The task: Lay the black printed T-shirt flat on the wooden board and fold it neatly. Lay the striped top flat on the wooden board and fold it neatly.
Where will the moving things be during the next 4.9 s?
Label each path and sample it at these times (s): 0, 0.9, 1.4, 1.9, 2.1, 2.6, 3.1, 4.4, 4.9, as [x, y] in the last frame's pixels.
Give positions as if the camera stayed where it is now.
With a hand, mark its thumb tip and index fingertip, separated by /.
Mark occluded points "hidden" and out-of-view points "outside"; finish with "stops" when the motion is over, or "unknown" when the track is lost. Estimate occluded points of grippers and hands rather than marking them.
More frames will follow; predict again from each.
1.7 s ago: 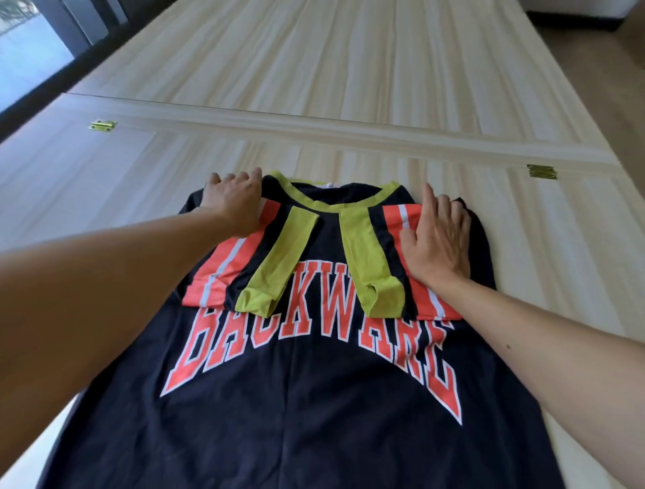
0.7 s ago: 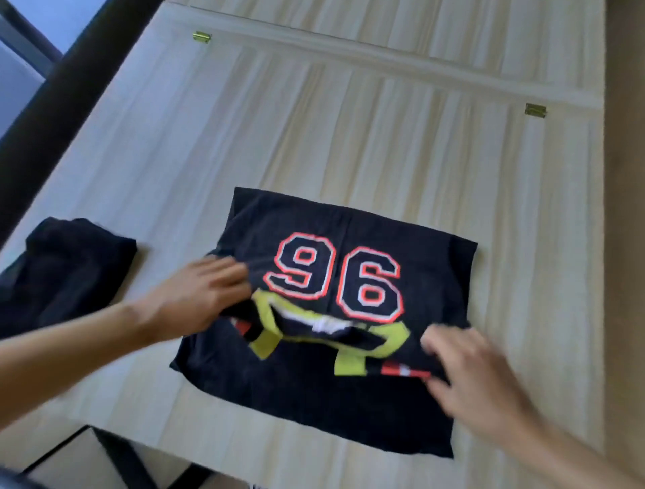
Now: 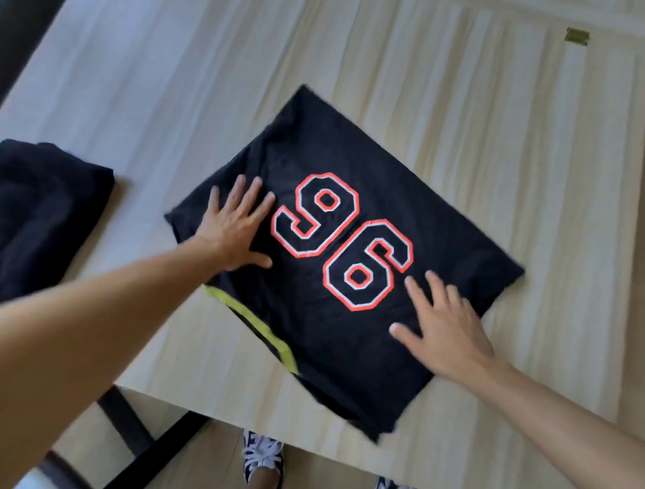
black printed T-shirt: [341, 257] [322, 264] [317, 192] [316, 193] [282, 180] outside outside outside hidden
left hand: [271, 261]/[266, 187] [264, 362]/[274, 360] [232, 143]/[209, 125] [248, 189]/[226, 199] [191, 171]/[190, 168] outside outside unknown
right hand: [395, 327]/[413, 280] [442, 332]/[428, 333] [400, 162]/[436, 127] [364, 158]/[372, 155] [303, 111]/[300, 104] outside outside unknown

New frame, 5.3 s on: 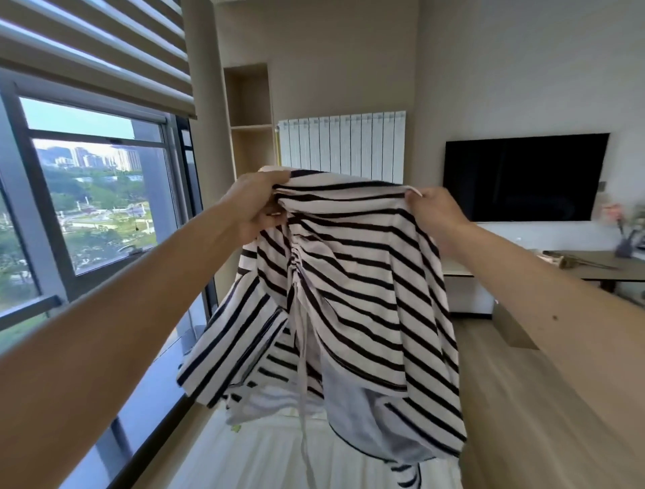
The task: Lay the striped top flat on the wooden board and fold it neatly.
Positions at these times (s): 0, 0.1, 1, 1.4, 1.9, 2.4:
black and white striped top: [343, 313] [339, 322] [331, 292] [378, 338] [364, 360] [351, 412]
left hand: [292, 176]/[297, 180] [308, 176]/[311, 180] [265, 207]/[202, 155] [303, 188]/[310, 174] [346, 364]/[329, 323] [333, 267]/[345, 280]
right hand: [405, 197]/[399, 214] [392, 208]/[396, 211] [387, 136]/[376, 142] [393, 200]/[396, 185] [384, 201]/[385, 203] [375, 293]/[364, 263]

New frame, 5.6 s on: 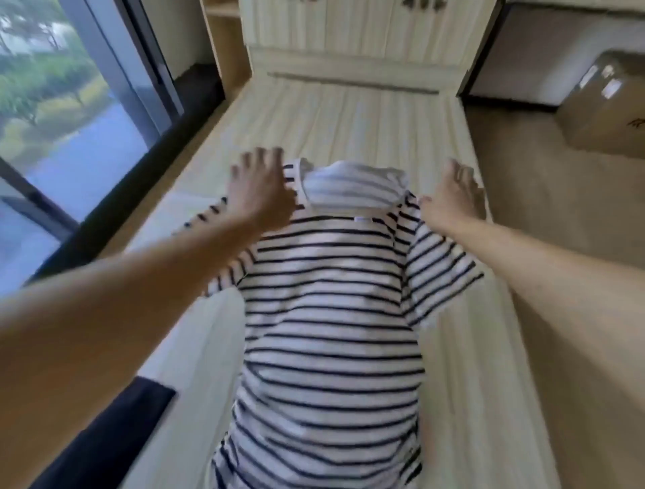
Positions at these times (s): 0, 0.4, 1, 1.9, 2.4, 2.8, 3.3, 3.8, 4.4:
black and white striped top: [331, 333] [334, 372] [311, 387] [314, 340] [310, 334] [308, 347] [308, 347] [312, 349] [318, 351]
left hand: [288, 221]/[281, 186] [283, 471]/[263, 425] [316, 430]/[305, 394] [329, 393]/[328, 369] [346, 395]/[331, 373] [353, 400]/[334, 366] [305, 346]/[295, 327] [205, 283]/[204, 292] [285, 303]/[280, 282]
right hand: [414, 217]/[434, 191] [371, 461]/[385, 444] [409, 435]/[420, 408] [434, 284]/[446, 289] [383, 267]/[380, 254] [351, 336]/[353, 309] [350, 397]/[361, 369] stops

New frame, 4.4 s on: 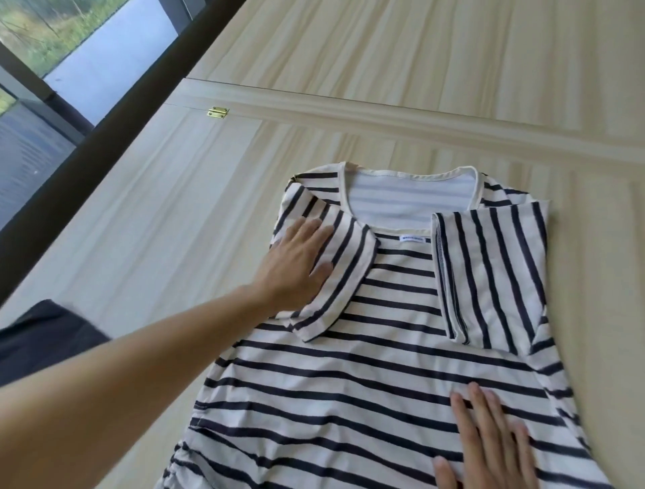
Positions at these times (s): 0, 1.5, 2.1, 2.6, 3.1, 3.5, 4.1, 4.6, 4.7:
black and white striped top: [388, 358] [377, 430] outside outside outside outside outside outside outside
left hand: [333, 263]/[327, 226] [301, 213]/[314, 202] outside outside outside outside outside outside outside
right hand: [436, 440]/[458, 394] [550, 245]/[551, 234] outside outside outside outside outside outside outside

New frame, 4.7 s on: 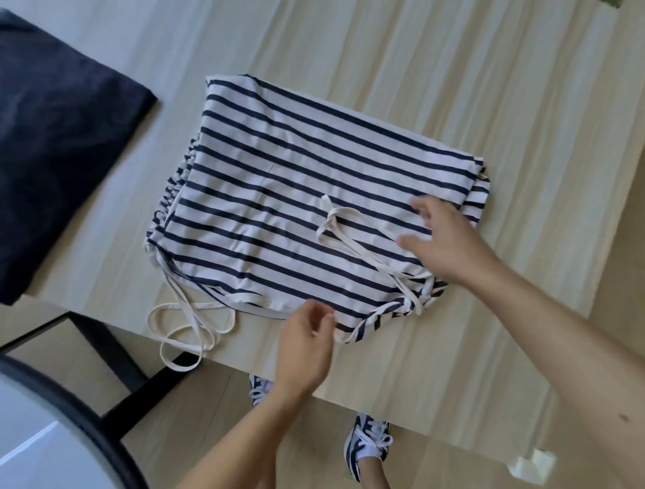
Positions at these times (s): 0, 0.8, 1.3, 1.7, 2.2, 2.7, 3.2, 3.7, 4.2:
black and white striped top: [312, 212] [300, 212] [302, 201] [315, 210] [317, 210] [322, 213] [347, 216] [349, 255] [356, 245]
left hand: [331, 311]/[335, 314] [150, 299]/[157, 319] [193, 182]/[204, 183] [251, 189]/[260, 145] [251, 272]/[238, 284] [307, 240]/[296, 222] [366, 340]/[371, 284] [251, 386]/[300, 315] [303, 295]/[309, 295]
right hand: [395, 237]/[411, 204] [271, 184]/[296, 129] [218, 233]/[215, 249] [327, 168]/[326, 174] [299, 262]/[316, 234] [393, 221]/[402, 190] [434, 275]/[436, 234] [422, 440]/[385, 357] [413, 341]/[407, 343]

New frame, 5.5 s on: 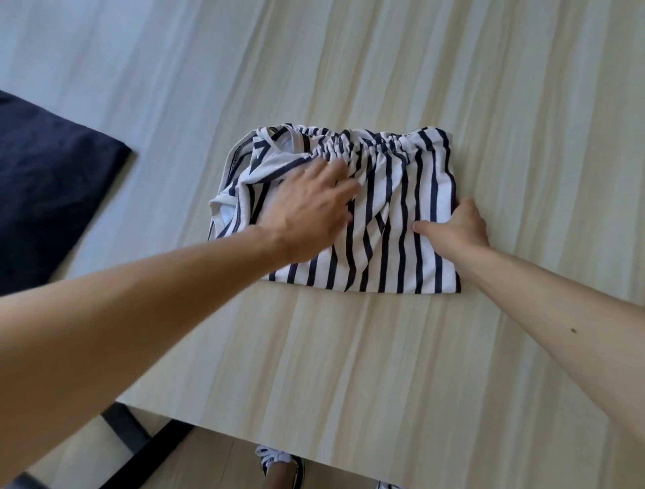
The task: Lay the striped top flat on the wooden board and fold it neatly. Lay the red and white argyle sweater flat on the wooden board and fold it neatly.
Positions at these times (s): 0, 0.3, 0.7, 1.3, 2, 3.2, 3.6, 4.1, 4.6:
black and white striped top: [343, 217] [345, 204] [270, 176] [275, 193] [156, 189] outside outside outside hidden
left hand: [343, 208]/[349, 175] [342, 214]/[338, 160] [215, 262]/[220, 234] [269, 238]/[254, 194] [110, 234]/[123, 223] outside outside unknown
right hand: [416, 223]/[446, 213] [420, 218]/[424, 197] [230, 179]/[236, 158] [301, 162]/[303, 96] [107, 171]/[100, 177] outside outside unknown

